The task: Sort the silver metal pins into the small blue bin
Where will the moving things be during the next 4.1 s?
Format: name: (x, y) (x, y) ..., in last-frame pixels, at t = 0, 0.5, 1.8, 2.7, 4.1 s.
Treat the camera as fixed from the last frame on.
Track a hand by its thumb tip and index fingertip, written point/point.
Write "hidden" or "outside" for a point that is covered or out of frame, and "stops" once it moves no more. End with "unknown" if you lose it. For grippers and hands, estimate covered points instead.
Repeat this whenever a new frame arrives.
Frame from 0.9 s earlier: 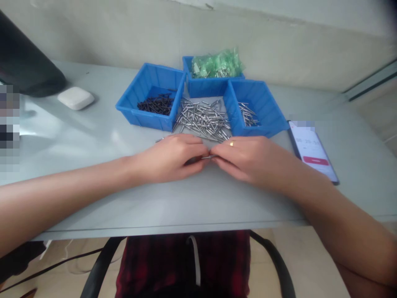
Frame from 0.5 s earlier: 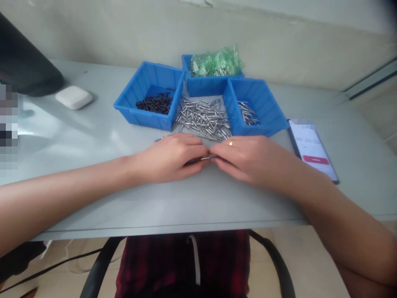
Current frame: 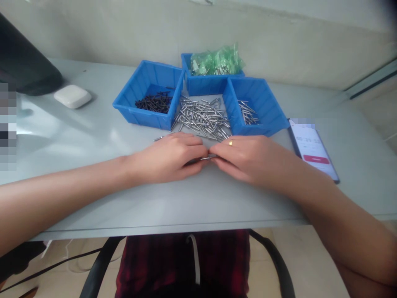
right hand: (218, 160)/(222, 163) (218, 160)/(222, 163) (219, 161)/(224, 164) (219, 161)/(224, 164) (217, 157)/(215, 156)

